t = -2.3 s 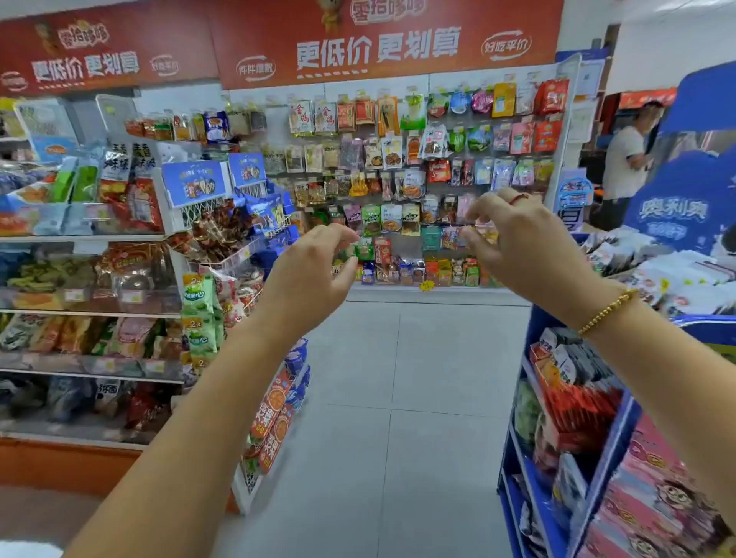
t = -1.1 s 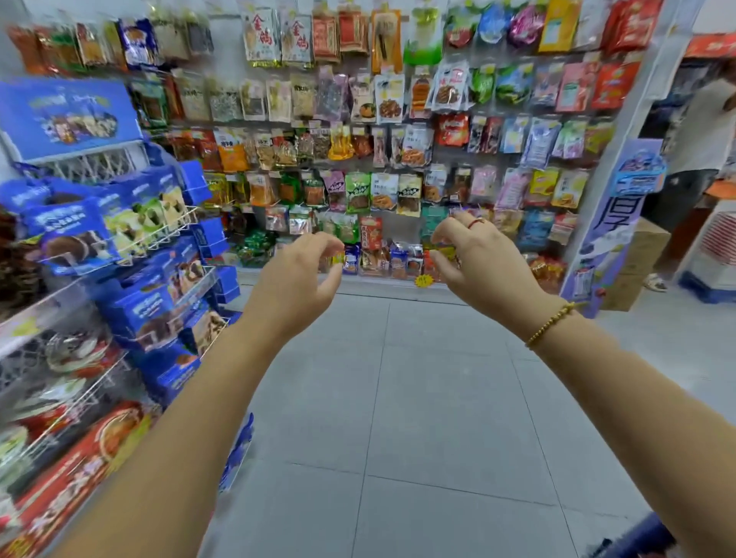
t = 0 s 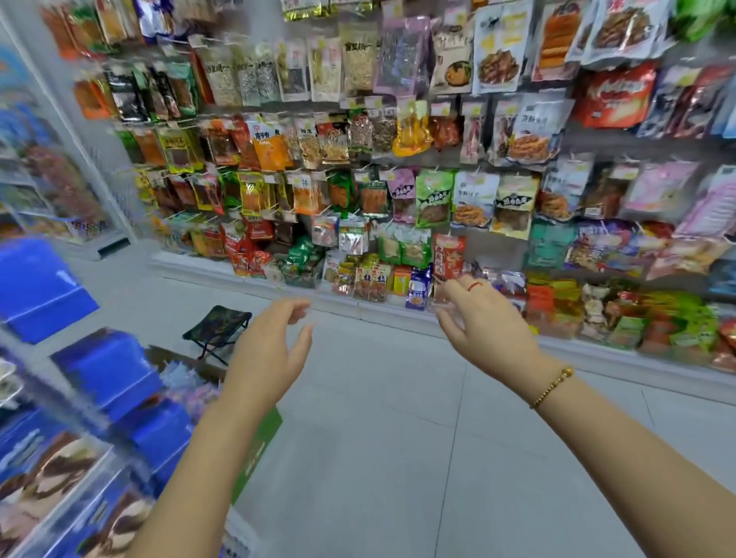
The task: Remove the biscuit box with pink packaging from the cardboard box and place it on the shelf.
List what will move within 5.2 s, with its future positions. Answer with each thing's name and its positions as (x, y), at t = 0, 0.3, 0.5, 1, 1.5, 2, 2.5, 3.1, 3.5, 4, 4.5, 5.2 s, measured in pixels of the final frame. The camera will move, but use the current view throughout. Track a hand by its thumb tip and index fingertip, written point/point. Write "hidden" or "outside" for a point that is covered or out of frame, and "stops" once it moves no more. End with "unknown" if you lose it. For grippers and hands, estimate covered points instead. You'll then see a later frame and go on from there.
pink pony biscuit box: hidden hidden hidden hidden hidden hidden (176, 438) (176, 438) (176, 438) (176, 438) (172, 435) (164, 415)
left hand: (309, 325)/(309, 302) (293, 282)/(290, 267) (272, 264)/(270, 253) (216, 233)/(212, 228) (187, 227)/(183, 225) (149, 232)/(144, 233) (88, 253)/(80, 256) (68, 296)/(61, 304) (85, 328)/(83, 339) (163, 378)/(169, 380) (185, 407)/(197, 407) (204, 387)/(203, 382)
right hand: (437, 306)/(440, 296) (408, 245)/(410, 239) (367, 225)/(370, 221) (270, 204)/(270, 202) (217, 201)/(213, 201) (171, 207)/(166, 209) (105, 238)/(100, 241) (49, 279)/(43, 285) (49, 321)/(47, 328) (110, 381)/(111, 387) (154, 422)/(149, 415) (159, 405)/(155, 409)

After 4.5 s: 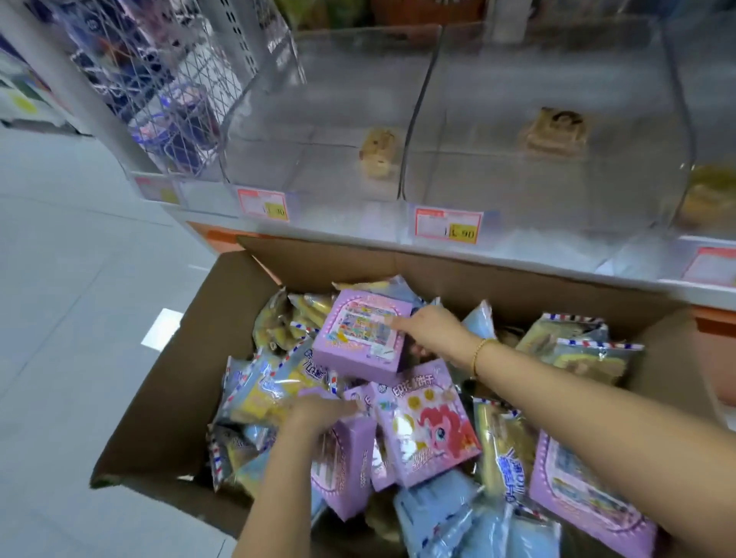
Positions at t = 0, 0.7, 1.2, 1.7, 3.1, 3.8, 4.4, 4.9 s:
pink pony biscuit box: (343, 460) (295, 467) (265, 442) (318, 388) (239, 306) (74, 258) (45, 151) (26, 78)
pink pony biscuit box: (362, 334) (374, 345) (402, 415) (415, 441) (389, 402) (135, 297) (50, 171) (73, 89)
left hand: (360, 401)/(338, 412) (282, 440)/(271, 442) (242, 471)/(236, 436) (315, 382)/(337, 342) (222, 321)/(227, 299) (39, 304)/(143, 243) (26, 197)/(111, 157) (55, 100)/(73, 69)
right hand: (381, 320)/(410, 338) (390, 359)/(404, 354) (469, 420)/(429, 411) (368, 408)/(354, 341) (370, 417)/(383, 414) (131, 264)/(204, 224) (77, 177)/(159, 103) (127, 92)/(141, 81)

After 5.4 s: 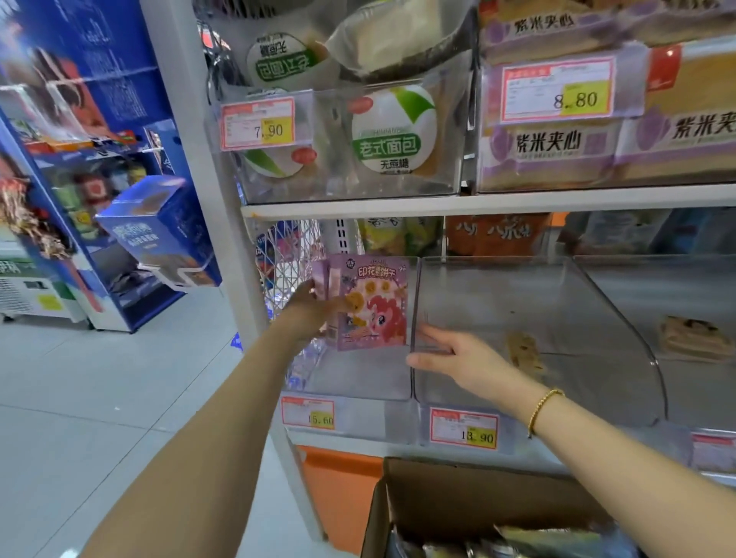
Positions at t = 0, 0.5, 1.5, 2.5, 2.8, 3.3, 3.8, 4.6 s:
pink pony biscuit box: (323, 299) (379, 274) (387, 275) stops
pink pony biscuit box: (371, 303) (383, 312) (397, 311) stops
left hand: (356, 308)/(330, 286) (367, 326)/(361, 289) outside outside outside outside outside outside
right hand: (401, 356)/(412, 319) (404, 353)/(411, 312) outside outside outside outside outside outside

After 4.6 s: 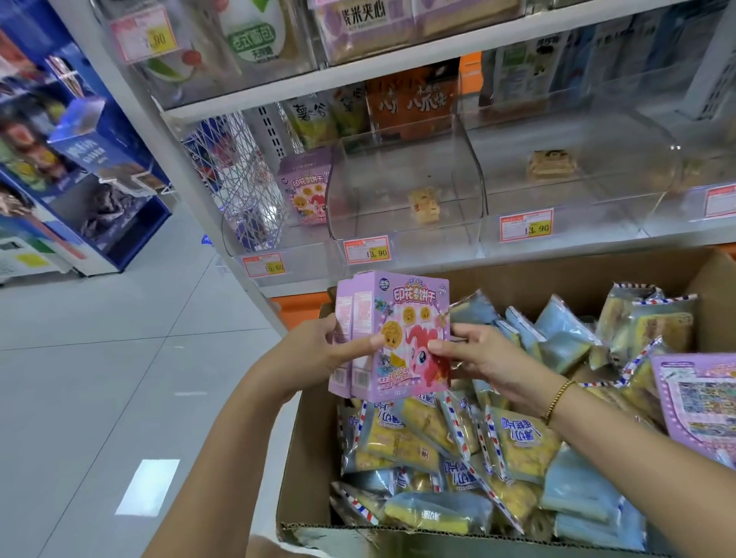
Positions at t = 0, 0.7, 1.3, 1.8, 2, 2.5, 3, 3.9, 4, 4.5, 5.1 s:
pink pony biscuit box: (403, 335) (292, 195) (303, 213) (302, 215) (298, 201) stops
pink pony biscuit box: (346, 337) (254, 185) (303, 183) stops
pink pony biscuit box: (704, 405) (704, 405) (704, 405) (704, 405) (704, 405) (728, 409) (587, 306) (307, 206) (277, 192) (290, 216) (300, 226)
left hand: (381, 340)/(374, 328) (276, 212)/(228, 169) (292, 228)/(287, 217) (294, 224)/(272, 228) (351, 222)/(347, 216) (454, 421)/(443, 415) (470, 384)/(464, 404) (301, 243)/(284, 215) (261, 222)/(245, 191) (271, 238)/(266, 223) (297, 225)/(268, 204)
right hand: (427, 349)/(421, 341) (415, 227)/(417, 228) (423, 223)/(419, 224) (432, 248)/(416, 225) (457, 246)/(450, 234) (734, 393)/(715, 353) (621, 306)/(590, 278) (462, 246)/(468, 200) (467, 242)/(477, 194) (464, 243)/(473, 199) (461, 255)/(471, 204)

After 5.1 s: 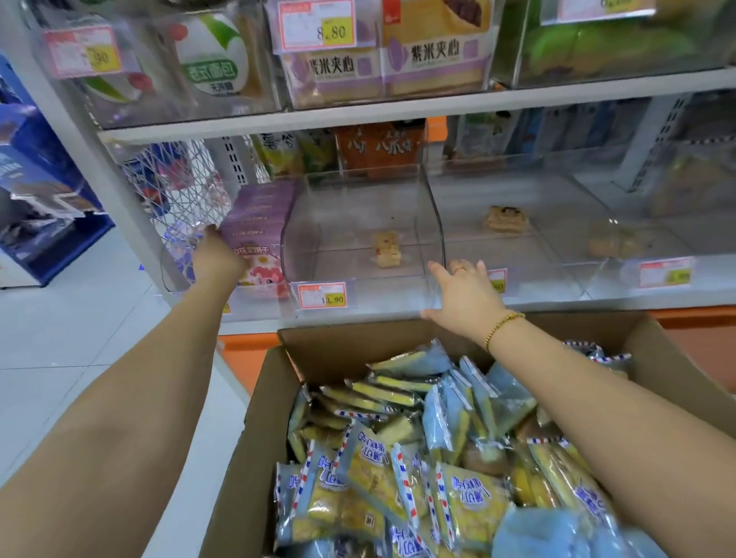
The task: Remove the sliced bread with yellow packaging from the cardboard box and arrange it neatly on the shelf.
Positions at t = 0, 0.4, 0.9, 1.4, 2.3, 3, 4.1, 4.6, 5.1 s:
yellow sliced bread packet: (538, 535) (538, 535) outside (490, 475) (564, 468) outside outside (708, 175) (725, 177)
yellow sliced bread packet: outside outside outside outside (641, 478) outside outside (710, 182) (728, 186)
left hand: (249, 262)/(219, 237) (402, 352)/(390, 353) outside/(549, 513) (478, 468)/(466, 472) (554, 433)/(559, 432) outside/(722, 409) outside/(734, 207) outside/(718, 194) outside/(720, 194)
right hand: (419, 309)/(431, 257) (448, 327)/(436, 272) (610, 515)/(596, 500) (584, 548)/(544, 534) (650, 414)/(650, 414) outside outside (714, 194)/(713, 186) (719, 183)/(708, 188)

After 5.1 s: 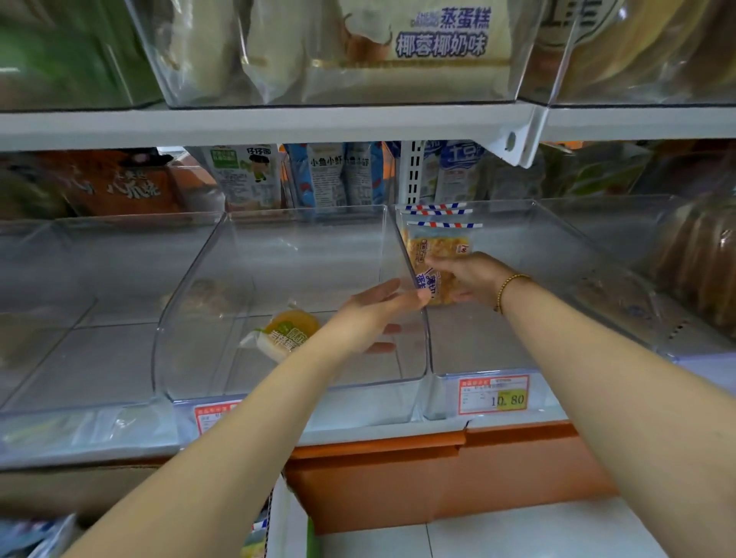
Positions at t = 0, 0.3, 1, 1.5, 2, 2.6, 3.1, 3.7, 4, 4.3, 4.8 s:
yellow sliced bread packet: outside outside outside outside outside outside outside (440, 417) (533, 260) (451, 263) (433, 277)
yellow sliced bread packet: outside outside outside outside outside outside outside (470, 452) (560, 259) (463, 265) (440, 286)
left hand: (430, 290)/(402, 278) (421, 301)/(399, 300) outside outside outside outside outside (429, 494)/(427, 453) (400, 403)/(374, 357) (371, 399)/(372, 369) (374, 401)/(372, 370)
right hand: (421, 260)/(428, 263) (441, 247)/(455, 262) outside outside outside outside outside (518, 501)/(495, 487) (578, 281)/(561, 272) (469, 284)/(475, 275) (442, 283)/(448, 291)

